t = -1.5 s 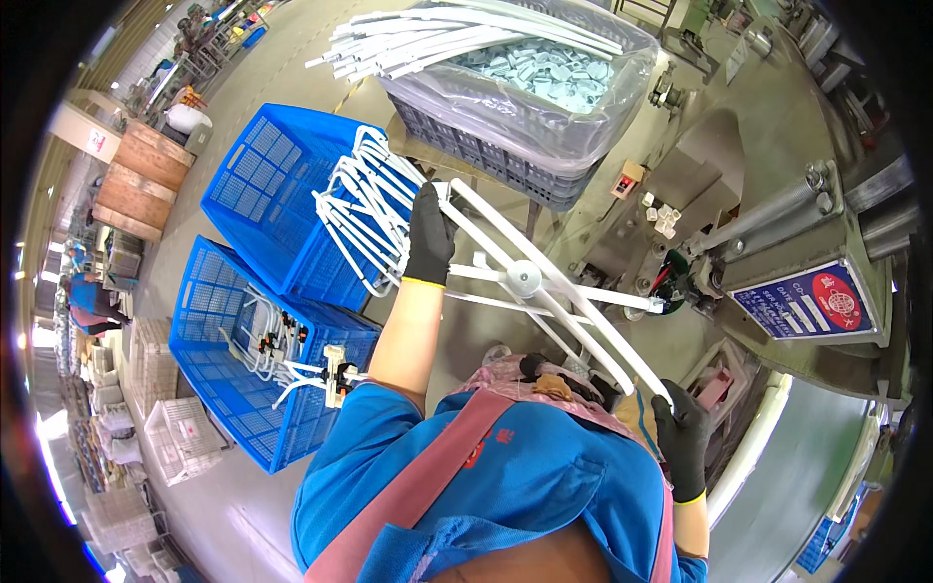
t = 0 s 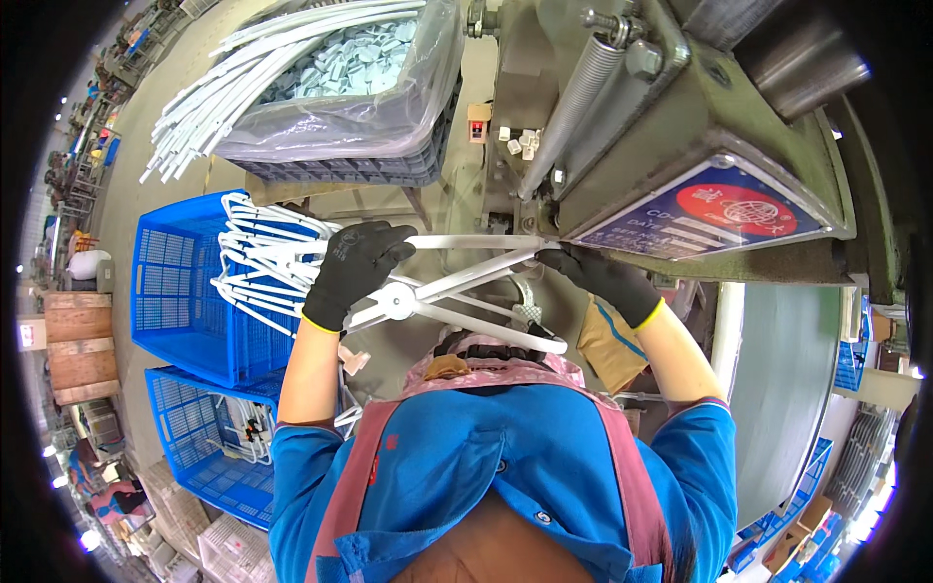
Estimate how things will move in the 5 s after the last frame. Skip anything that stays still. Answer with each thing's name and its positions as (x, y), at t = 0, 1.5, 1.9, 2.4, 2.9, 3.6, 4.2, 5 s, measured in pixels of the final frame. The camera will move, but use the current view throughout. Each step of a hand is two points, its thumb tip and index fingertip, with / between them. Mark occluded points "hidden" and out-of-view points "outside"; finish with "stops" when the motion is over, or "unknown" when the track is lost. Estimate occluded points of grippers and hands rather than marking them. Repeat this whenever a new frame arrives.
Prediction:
white tubular folding frame: (430, 291) (442, 260) (438, 254) (438, 329) (471, 290) (480, 277) (473, 278) (525, 294)
round pale plastic joint caps: hidden hidden hidden hidden hidden hidden (377, 57) (521, 223)
left hand: (407, 252)/(410, 234) (359, 278)/(378, 233) (356, 277)/(371, 232) (358, 270)/(358, 258) (363, 274)/(355, 270) (358, 89)/(353, 70) (374, 68)/(376, 60) (527, 241)/(531, 204)
right hand: (559, 246)/(535, 242) (564, 245)/(565, 242) (575, 245)/(570, 235) (647, 318)/(642, 291) (612, 371)/(617, 360) (562, 342)/(560, 324) (547, 352)/(553, 330) (597, 331)/(596, 298)

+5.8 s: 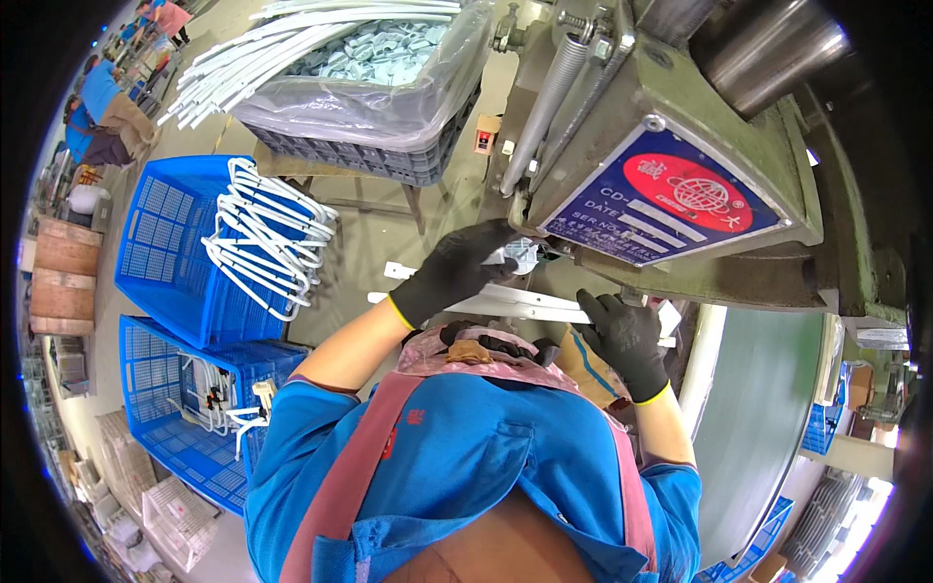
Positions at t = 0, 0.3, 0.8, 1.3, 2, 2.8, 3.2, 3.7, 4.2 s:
white tubular folding frame: (518, 303) (473, 256) (469, 252) (475, 258) (489, 265) (508, 262) (516, 263) (494, 255) (495, 256)
left hand: (505, 265)/(521, 236) (377, 222)/(380, 206) (372, 216)/(373, 204) (377, 226)/(377, 214) (404, 237)/(393, 192) (545, 263)/(535, 221) (541, 284)/(534, 215) (414, 156)/(417, 164) (418, 160)/(425, 165)
right hand: (587, 325)/(586, 293) (578, 290)/(587, 264) (574, 280)/(582, 252) (581, 276)/(584, 246) (565, 286)/(563, 263) (539, 288)/(564, 273) (540, 292)/(568, 262) (552, 291)/(576, 286) (550, 289)/(577, 282)

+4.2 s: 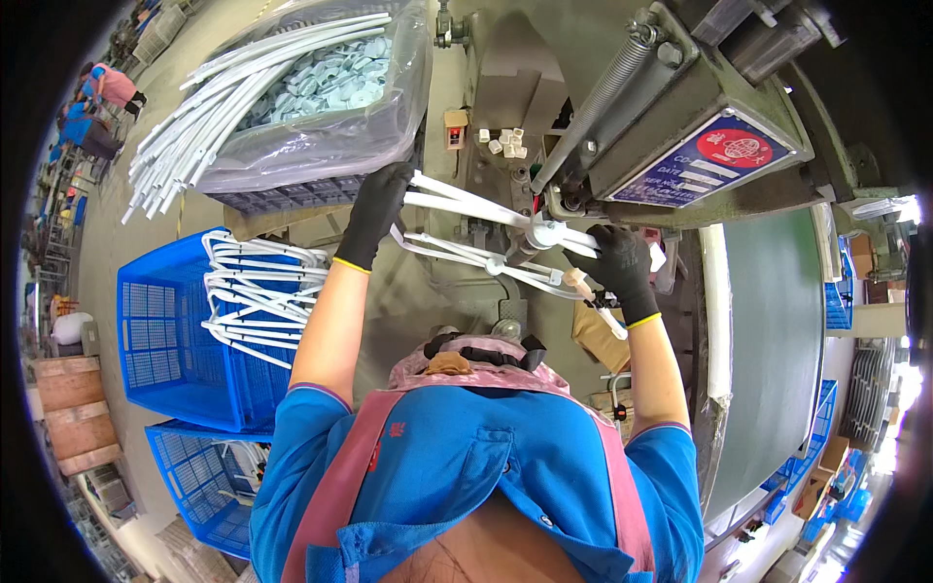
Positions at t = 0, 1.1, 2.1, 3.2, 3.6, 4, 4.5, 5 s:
white tubular folding frame: (510, 240) (582, 295) (576, 303) (574, 307) (598, 298) (609, 302) (595, 301) (593, 302)
round pale plastic joint caps: (544, 230) (632, 337) (629, 338) (639, 343) (639, 313) (639, 310) (604, 295) (607, 300)
slightly curved white tube: hidden hidden hidden (268, 72) (366, 298) (605, 301) (645, 253) (609, 284)
left hand: (407, 172)/(413, 176) (540, 209)/(541, 205) (530, 246)/(531, 230) (204, 132)/(199, 122) (281, 341)/(271, 329) (466, 341)/(468, 315) (520, 269)/(523, 248) (471, 303)/(479, 281)
right hand: (569, 254)/(590, 241) (621, 355)/(632, 338) (619, 352)/(630, 336) (626, 347)/(640, 335) (626, 334)/(640, 286) (683, 289)/(662, 284) (703, 312)/(697, 307) (708, 290)/(705, 276)

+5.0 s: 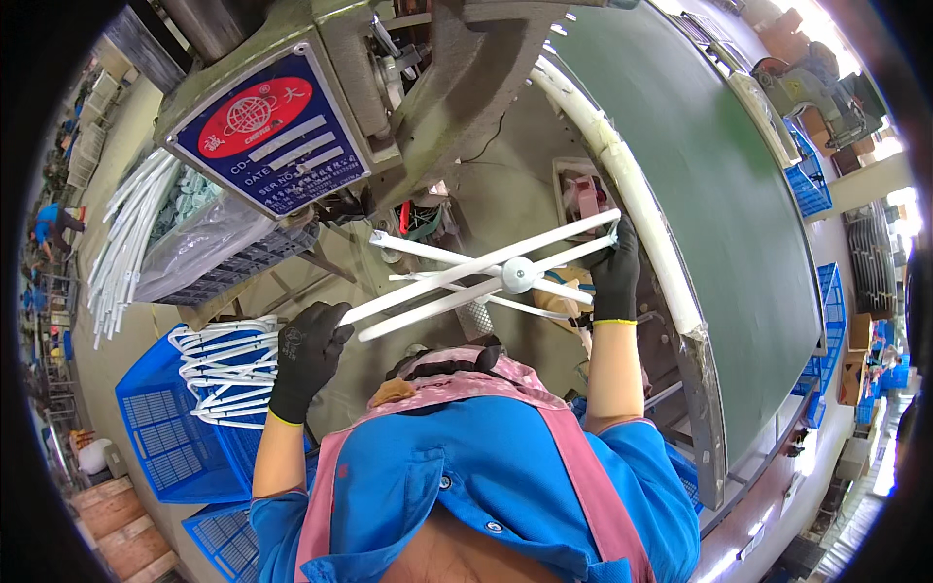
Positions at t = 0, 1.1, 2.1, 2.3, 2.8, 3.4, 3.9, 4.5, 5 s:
white tubular folding frame: (503, 281) (469, 293) (464, 292) (462, 299) (467, 294) (471, 294) (457, 329) (754, 112) hidden
round pale plastic joint caps: (518, 274) (515, 299) (511, 313) (511, 318) (517, 305) (521, 301) (477, 321) hidden hidden
slightly curved white tube: (488, 261) (445, 269) (454, 246) (460, 250) (474, 260) (481, 260) (456, 313) hidden hidden
left hand: (347, 329)/(345, 307) (377, 287)/(380, 260) (388, 251)/(397, 206) (383, 249)/(396, 211) (377, 242)/(372, 204) (383, 244)/(380, 210) (368, 411)/(378, 369) (520, 328)/(516, 304) (399, 509)/(402, 509)
right hand: (626, 223)/(619, 210) (501, 260)/(490, 230) (440, 247)/(434, 231) (445, 255)/(440, 234) (542, 315)/(534, 268) (542, 309)/(531, 266) (484, 306)/(453, 293) (737, 164)/(736, 125) (444, 350)/(429, 340)

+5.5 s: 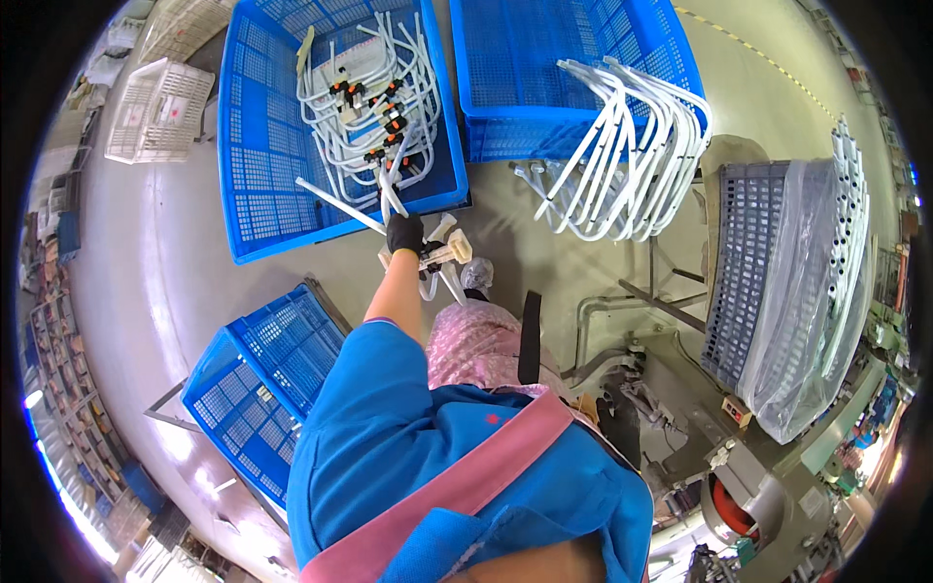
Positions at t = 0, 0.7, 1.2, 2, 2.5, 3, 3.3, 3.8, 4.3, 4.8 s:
white U-shaped tube with black and orange fitting: (408, 251) (367, 397) (394, 419) (350, 418) (356, 435) (633, 491) (616, 502) (664, 453) (656, 426) (656, 427)
white U-shaped tube with square end brackets: hidden (635, 157) (632, 157) (654, 244) (681, 425) (575, 504) (570, 501) (656, 474) (648, 426) (659, 411)
left hand: (415, 211)/(408, 218) (351, 366)/(358, 351) (394, 380)/(397, 368) (360, 359)/(357, 348) (373, 441)/(384, 416) (614, 494)/(621, 474) (598, 511)/(611, 487) (690, 462)/(690, 460) (792, 314)/(794, 317) (781, 323)/(784, 331)
right hand: (599, 402)/(608, 386) (584, 154)/(591, 168) (616, 158)/(644, 159) (675, 181)/(675, 182) (665, 481)/(665, 489) (586, 559)/(581, 570) (579, 543)/(578, 556) (614, 478)/(628, 466) (619, 483)/(629, 474) (616, 490)/(623, 480)

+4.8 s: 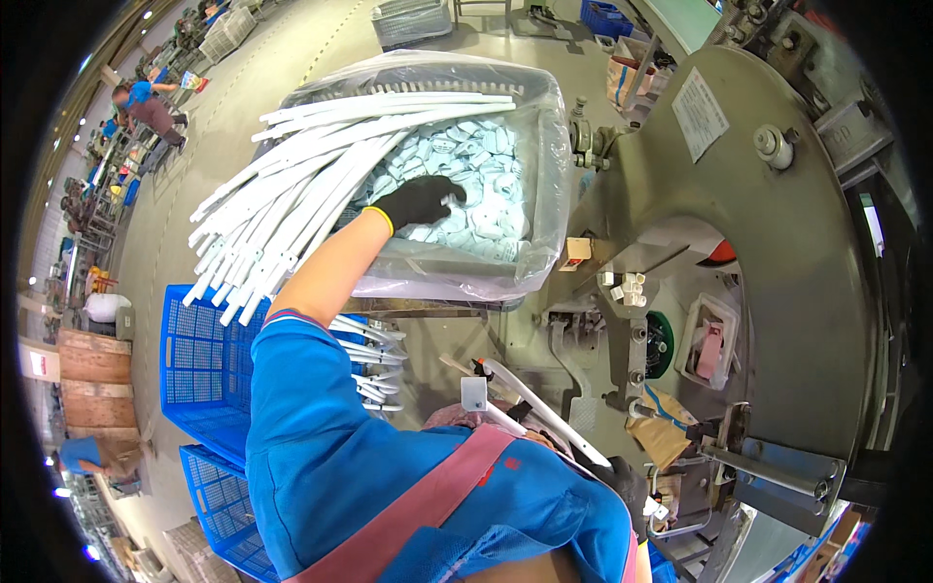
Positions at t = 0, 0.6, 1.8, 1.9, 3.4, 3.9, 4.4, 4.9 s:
white U-shaped tube with black and orange fitting: (547, 411) (584, 433) (586, 421) (585, 419) (583, 394) stops
white U-shaped tube with square end brackets: (510, 426) (571, 467) (603, 444) (602, 441) (630, 468) (627, 399) (633, 390) (649, 376)
round pale plastic joint caps: (452, 200) (595, 343) (641, 392) stops
left hand: (443, 215)/(457, 202) (618, 378)/(620, 348) (548, 437)/(544, 416) (550, 437)/(546, 415) (532, 401)/(541, 382) (541, 402)/(539, 384) stops
right hand: (599, 477)/(590, 468) (636, 482)/(628, 470) (684, 418)/(675, 408) (685, 414)/(677, 402) (709, 485)/(715, 464) (687, 425)/(693, 412) (692, 418)/(698, 405) (669, 454)/(678, 419)

